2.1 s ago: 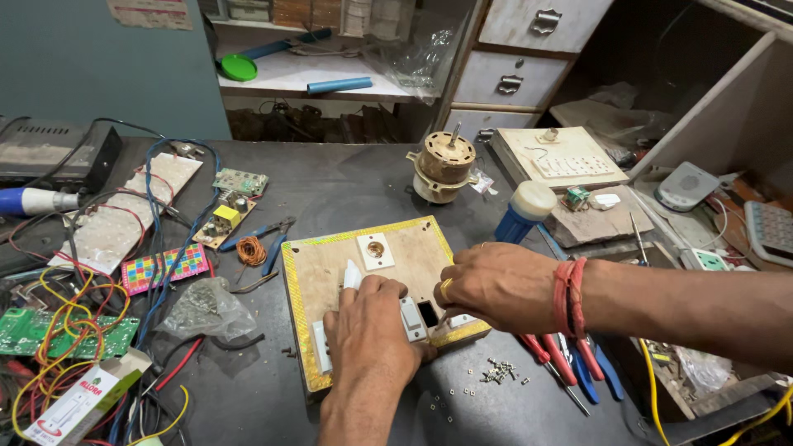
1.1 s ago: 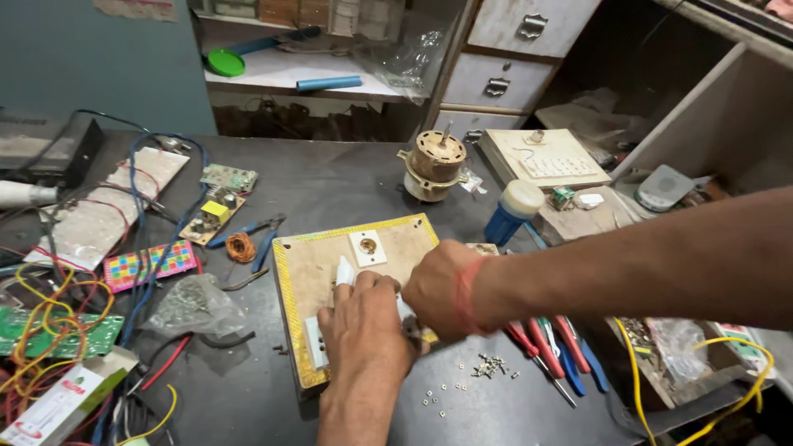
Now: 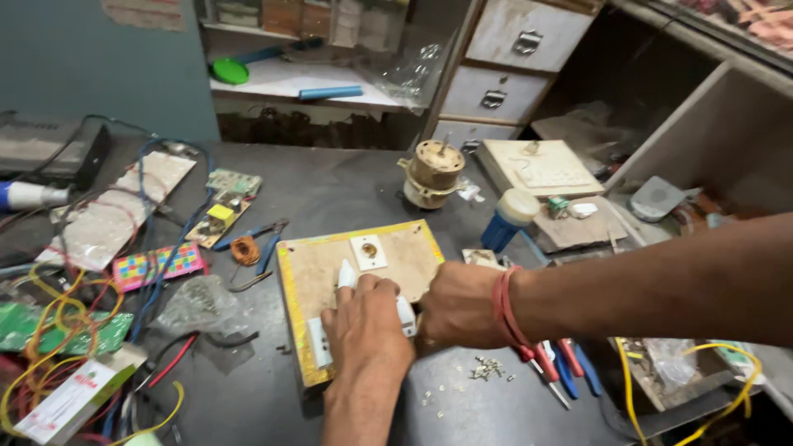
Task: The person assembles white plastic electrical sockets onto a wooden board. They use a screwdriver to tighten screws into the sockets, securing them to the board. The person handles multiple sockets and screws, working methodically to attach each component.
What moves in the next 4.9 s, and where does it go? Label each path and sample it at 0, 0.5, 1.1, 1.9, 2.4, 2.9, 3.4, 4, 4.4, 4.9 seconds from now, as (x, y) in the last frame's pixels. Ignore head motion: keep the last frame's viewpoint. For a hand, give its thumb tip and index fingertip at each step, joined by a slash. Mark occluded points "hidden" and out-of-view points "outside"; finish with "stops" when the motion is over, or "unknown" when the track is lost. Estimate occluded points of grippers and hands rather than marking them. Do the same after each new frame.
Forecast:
thin metal awl: hidden (452, 271) (469, 292) (444, 309) (442, 312) (444, 314) (452, 304) (442, 315) (445, 311) (446, 302)
left hand: (394, 325)/(396, 290) (412, 343)/(393, 289) (423, 358)/(396, 290) (417, 354)/(398, 288) (411, 352)/(397, 289) (419, 354)/(399, 289) (425, 354)/(399, 288) (415, 352)/(400, 289) (420, 353)/(399, 289) (427, 357)/(399, 290)
right hand: (451, 329)/(451, 329) (461, 279)/(451, 271) (465, 304)/(472, 257) (447, 309)/(441, 291) (448, 309)/(432, 269) (444, 303)/(447, 273) (456, 295)/(452, 266) (453, 309)/(438, 282) (445, 308)/(448, 296) (452, 293)/(445, 283)

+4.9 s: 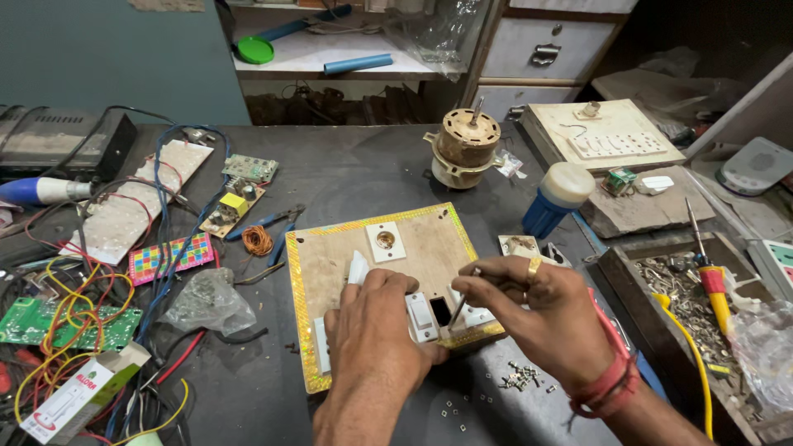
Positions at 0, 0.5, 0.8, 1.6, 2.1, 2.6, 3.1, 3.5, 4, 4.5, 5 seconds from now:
thin metal awl: (463, 300) (459, 316) (461, 314) (465, 311) (457, 314) (460, 311) (492, 262) (493, 289) (463, 311) (456, 310) (480, 285)
left hand: (442, 361)/(412, 283) (435, 359)/(410, 284) (438, 354)/(411, 280) (441, 357)/(411, 281) (427, 359)/(410, 282) (438, 354)/(410, 279) (437, 350)/(410, 271) (409, 315)/(409, 277) (437, 356)/(410, 280) stops
right hand: (470, 290)/(463, 277) (466, 310)/(461, 292) (446, 324)/(454, 315) (476, 304)/(468, 284) (474, 315)/(449, 280) (470, 295)/(470, 277) (529, 245)/(523, 221) (518, 259)/(517, 237) (475, 294)/(473, 271) (474, 300)/(457, 271) (499, 260)/(502, 246)

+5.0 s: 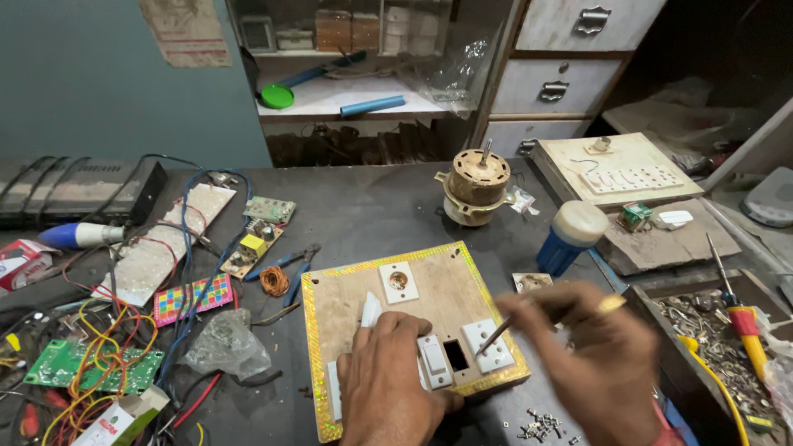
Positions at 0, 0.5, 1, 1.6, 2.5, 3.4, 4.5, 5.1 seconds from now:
white rocker switch: (370, 311) (368, 314) (428, 320) (460, 344) (459, 328) (458, 334) (454, 354) (453, 354)
thin metal awl: (497, 333) hidden hidden hidden (555, 349) stops
left hand: (451, 407)/(424, 327) (383, 322)/(347, 297) (427, 335)/(419, 316) (460, 377)/(450, 348) (477, 341)/(445, 307) (461, 339)/(447, 310) (450, 381)/(440, 325) (453, 387)/(438, 327)
right hand: (514, 309)/(517, 295) (527, 331)/(530, 315) (481, 336)/(464, 307) (471, 337)/(456, 318) (478, 319)/(447, 324) (481, 343)/(489, 372) (499, 368)/(491, 350) (495, 342)/(499, 343)

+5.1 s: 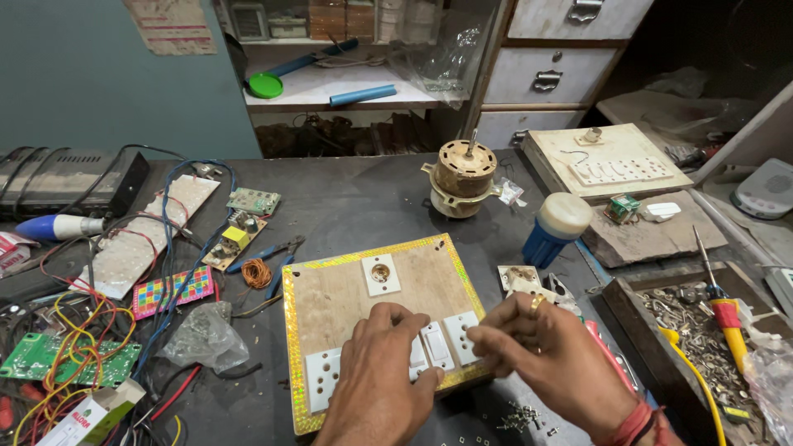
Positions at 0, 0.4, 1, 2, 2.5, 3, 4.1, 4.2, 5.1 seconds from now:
red-handled screwdriver: hidden hidden hidden (570, 394) (549, 284) (477, 321) (469, 333) (462, 329) (464, 328)
small metal screw: hidden (452, 346) (441, 364) hidden hidden (443, 365) stops
right hand: (478, 334)/(483, 334) (471, 349)/(457, 337) (460, 381)/(448, 364) (537, 357)/(547, 349) (550, 288)/(538, 259) (471, 327)/(486, 273) (465, 316)/(465, 266) (466, 325)/(462, 268) (474, 324)/(467, 272)

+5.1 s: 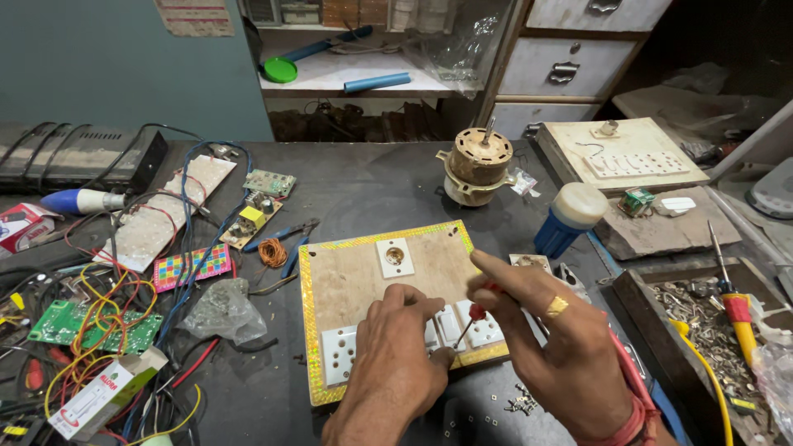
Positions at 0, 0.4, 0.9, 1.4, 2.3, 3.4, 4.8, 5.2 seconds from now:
red-handled screwdriver: (478, 311) (492, 311) (482, 313) (476, 321) (487, 318) (483, 314) (552, 369) (553, 362)
right hand: (488, 309)/(483, 256) (492, 293)/(494, 246) (490, 308)/(486, 255) (482, 320)/(476, 268) (515, 319)/(491, 268) (493, 300)/(488, 258) (516, 395)/(507, 384) (502, 397)/(509, 384)

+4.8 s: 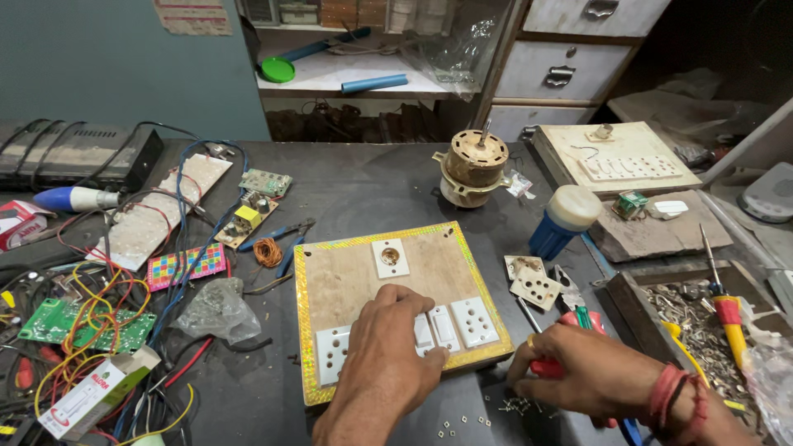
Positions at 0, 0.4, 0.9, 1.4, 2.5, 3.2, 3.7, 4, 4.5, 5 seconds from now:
red-handled screwdriver: (545, 368) (546, 361) (573, 375) (557, 324) (546, 326) (543, 330) (543, 324) stops
small metal screw: hidden hidden hidden (497, 330) (471, 303) stops
left hand: (440, 358)/(423, 307) (442, 359)/(425, 307) (441, 356)/(426, 304) (491, 348)/(484, 321) (465, 309)/(452, 305) (466, 306)/(447, 310) (460, 300)/(452, 315) (456, 301)/(452, 316) (462, 293)/(454, 313) (452, 298)/(451, 337)
right hand: (510, 394)/(501, 383) (495, 396)/(503, 383) (557, 429)/(567, 415) (507, 338)/(501, 339) (485, 311)/(487, 306) (483, 314)/(480, 305) (482, 315)/(479, 298) (484, 315)/(482, 296) (483, 317)/(482, 295) (480, 320)/(477, 300)

